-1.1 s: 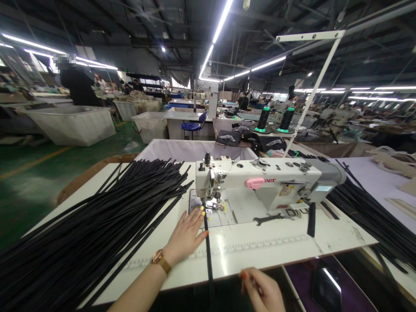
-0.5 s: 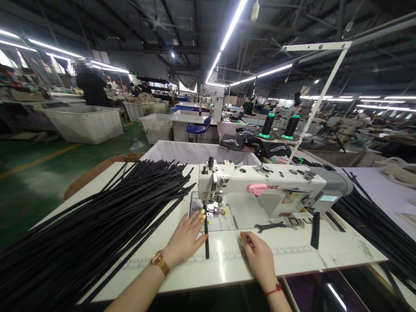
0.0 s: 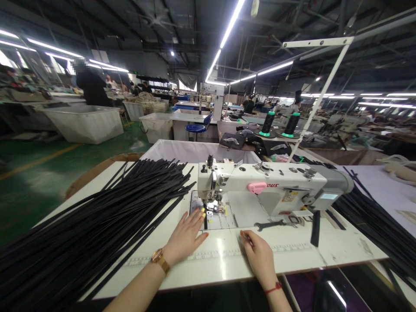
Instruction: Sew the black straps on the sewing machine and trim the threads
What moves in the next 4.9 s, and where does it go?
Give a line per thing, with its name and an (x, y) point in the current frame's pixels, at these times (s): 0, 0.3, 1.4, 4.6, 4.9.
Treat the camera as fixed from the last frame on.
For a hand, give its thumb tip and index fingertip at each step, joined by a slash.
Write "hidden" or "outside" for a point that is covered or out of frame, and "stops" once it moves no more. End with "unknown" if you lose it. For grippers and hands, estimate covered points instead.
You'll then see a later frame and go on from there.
black strap: hidden hidden hidden (365, 251) (337, 245)
pink thread snips: (249, 240) (249, 240) (247, 241) (413, 249) (346, 246)
right hand: (245, 236)/(241, 238) (245, 237)/(241, 238) (242, 237)/(240, 237) (392, 240)/(386, 237) unknown

